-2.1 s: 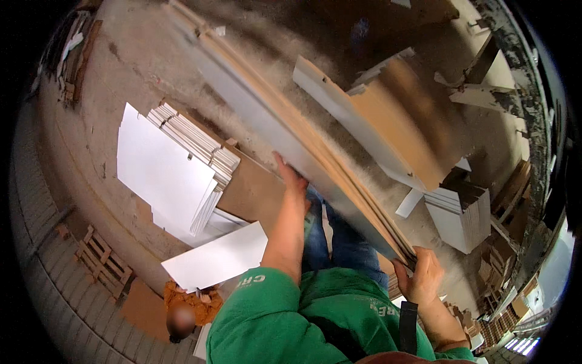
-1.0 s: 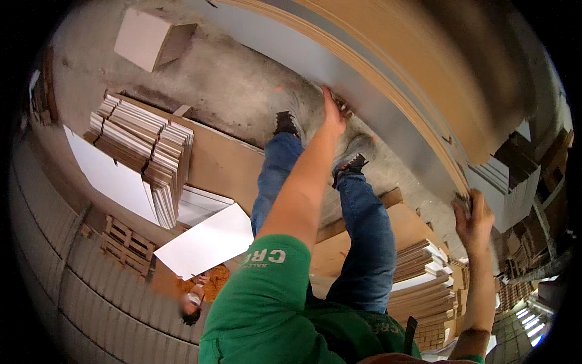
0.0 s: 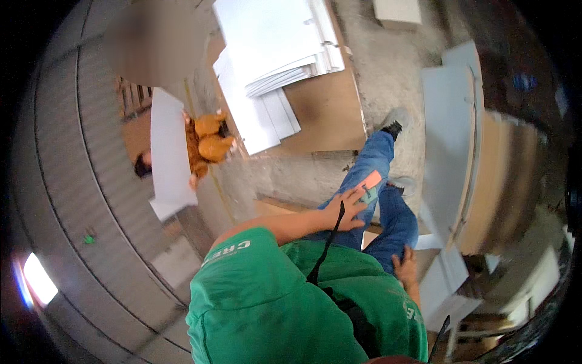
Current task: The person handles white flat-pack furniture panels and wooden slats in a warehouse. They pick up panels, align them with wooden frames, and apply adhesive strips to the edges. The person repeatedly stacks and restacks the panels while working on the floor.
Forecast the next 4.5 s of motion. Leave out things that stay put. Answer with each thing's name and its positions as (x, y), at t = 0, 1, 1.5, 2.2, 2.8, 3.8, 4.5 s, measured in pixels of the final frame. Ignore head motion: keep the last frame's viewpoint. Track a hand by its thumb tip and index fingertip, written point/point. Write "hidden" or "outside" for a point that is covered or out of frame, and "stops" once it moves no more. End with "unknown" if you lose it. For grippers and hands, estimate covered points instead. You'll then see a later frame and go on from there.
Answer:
white sticker sheet: hidden hidden (364, 244) (364, 244) (364, 244) (364, 239) (455, 210)
left hand: (360, 224)/(364, 206) (370, 247)/(352, 241) (362, 209)/(344, 214) (332, 162)/(319, 152) (446, 128)/(450, 129) (443, 184)/(444, 175) (457, 215)/(479, 220)
right hand: (394, 257)/(406, 246) (415, 273)/(414, 270) (365, 290)/(358, 286) (339, 273)/(327, 264) (403, 241)/(408, 243) (363, 236)/(362, 233) (446, 223)/(451, 218)

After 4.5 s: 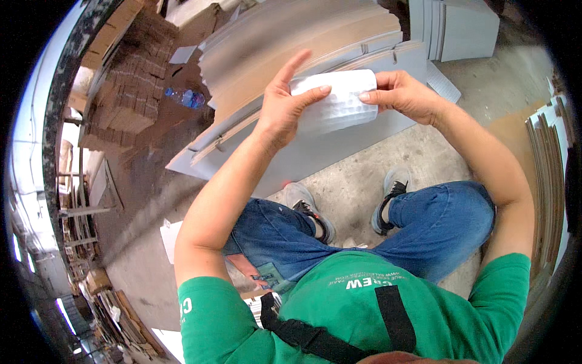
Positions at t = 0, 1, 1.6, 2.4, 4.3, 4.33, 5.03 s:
bundle of white notched panels: (314, 146) (314, 146) (314, 146) (314, 146) (273, 147) (274, 142) (308, 185)
white sticker sheet: (335, 100) (290, 134) (190, 158) (179, 193) (184, 187) (181, 187) (193, 187)
left hand: (331, 93)/(309, 55) (289, 128)/(291, 110) (195, 169)/(189, 156) (196, 165)/(206, 173) (191, 170)/(193, 180) (191, 167)/(194, 178) (202, 192)/(196, 186)
right hand: (362, 99)/(356, 95) (296, 120)/(288, 115) (270, 131)/(263, 126) (329, 113)/(337, 112) (343, 149)/(340, 147) (341, 136)/(338, 133) (331, 89)/(334, 85)

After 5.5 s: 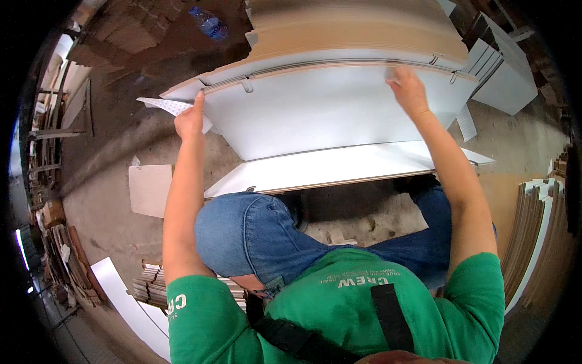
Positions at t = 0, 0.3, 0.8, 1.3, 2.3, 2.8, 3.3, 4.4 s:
white sticker sheet: (173, 107) (165, 123) (174, 120) (163, 129) (259, 65) (304, 117) (304, 108) (147, 139)
left hand: (203, 95)/(199, 109) (199, 119)/(190, 117) (204, 93)/(197, 108) (194, 122)/(186, 124) (283, 128)/(285, 114) (317, 142)/(316, 129) (317, 141)/(319, 130) (193, 106)/(171, 121)
right hand: (396, 80)/(398, 74) (414, 58)/(413, 55) (387, 84)/(384, 75) (406, 59)/(402, 62) (337, 123)/(329, 89) (341, 127)/(335, 106) (335, 132)/(332, 96) (381, 83)/(377, 76)

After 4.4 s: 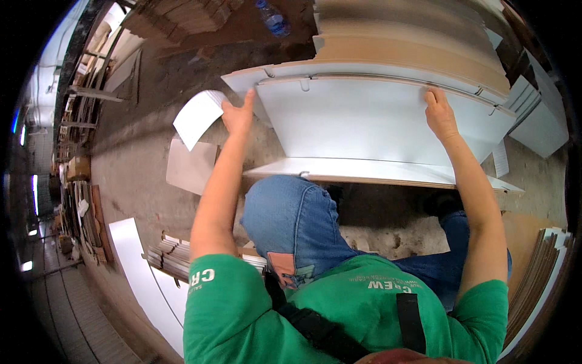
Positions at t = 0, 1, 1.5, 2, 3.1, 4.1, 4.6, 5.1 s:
white sticker sheet: (198, 116) (299, 98) (338, 116) (334, 131) (344, 164) (264, 149) (256, 148) (230, 157)
left hand: (250, 94)/(224, 104) (287, 114)/(280, 82) (324, 140)/(330, 108) (321, 121)/(311, 93) (352, 127)/(353, 133) (262, 118)/(276, 90) (255, 114)/(271, 81) (234, 119)/(261, 96)
right hand: (428, 104)/(425, 96) (405, 153)/(402, 146) (375, 118)/(370, 97) (373, 128)/(373, 116) (377, 136)/(375, 131) (416, 87)/(421, 89) (410, 99)/(410, 89) (412, 104)/(414, 97)

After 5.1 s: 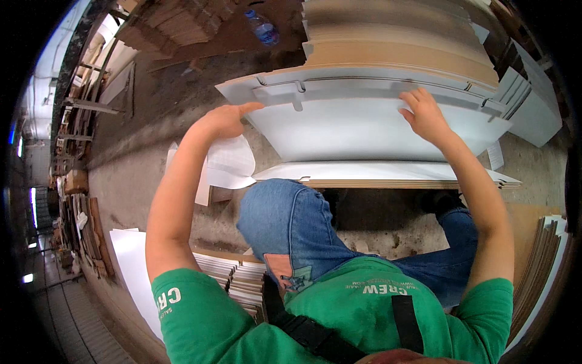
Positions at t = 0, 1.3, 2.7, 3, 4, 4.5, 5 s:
white sticker sheet: (227, 164) (303, 138) (337, 136) (336, 135) (342, 138) (359, 103) (337, 74)
left hand: (231, 127)/(256, 104) (316, 105)/(314, 99) (311, 97)/(318, 99) (316, 98)/(319, 97) (337, 112)/(338, 108) (305, 86)/(316, 93) (319, 103)/(314, 79)
right hand: (404, 106)/(406, 99) (367, 108)/(369, 103) (378, 133)/(372, 128) (377, 130)/(372, 128) (372, 123)/(365, 122) (400, 98)/(390, 91) (386, 118)/(384, 110)

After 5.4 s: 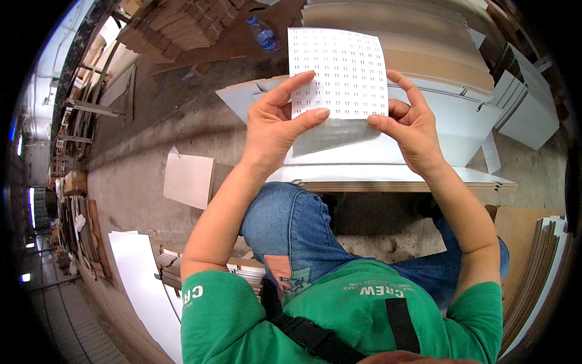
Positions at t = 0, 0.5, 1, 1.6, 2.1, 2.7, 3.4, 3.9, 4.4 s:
white sticker sheet: (336, 86) (339, 101) (343, 123) (343, 142) (250, 84) (229, 82) (326, 135) (331, 145) (192, 86)
white notched panel: (373, 146) (373, 146) (373, 146) (373, 146) (378, 126) (370, 129) hidden hidden hidden
white notched panel: hidden hidden hidden hidden hidden (369, 90) (369, 90) (369, 90) (367, 123)
left hand: (327, 115)/(316, 78) (335, 126)/(332, 97) (334, 124)/(332, 108) (327, 124)/(329, 117) (222, 97)/(219, 89) (206, 98)/(197, 92) (324, 125)/(328, 105) (317, 136)/(320, 115) (196, 106)/(179, 101)
right hand: (373, 117)/(383, 77) (356, 125)/(355, 96) (361, 121)/(358, 108) (370, 127)/(364, 122) (420, 108)/(419, 88) (430, 117)/(425, 103) (333, 122)/(330, 114) (339, 123)/(339, 116) (408, 107)/(410, 104)

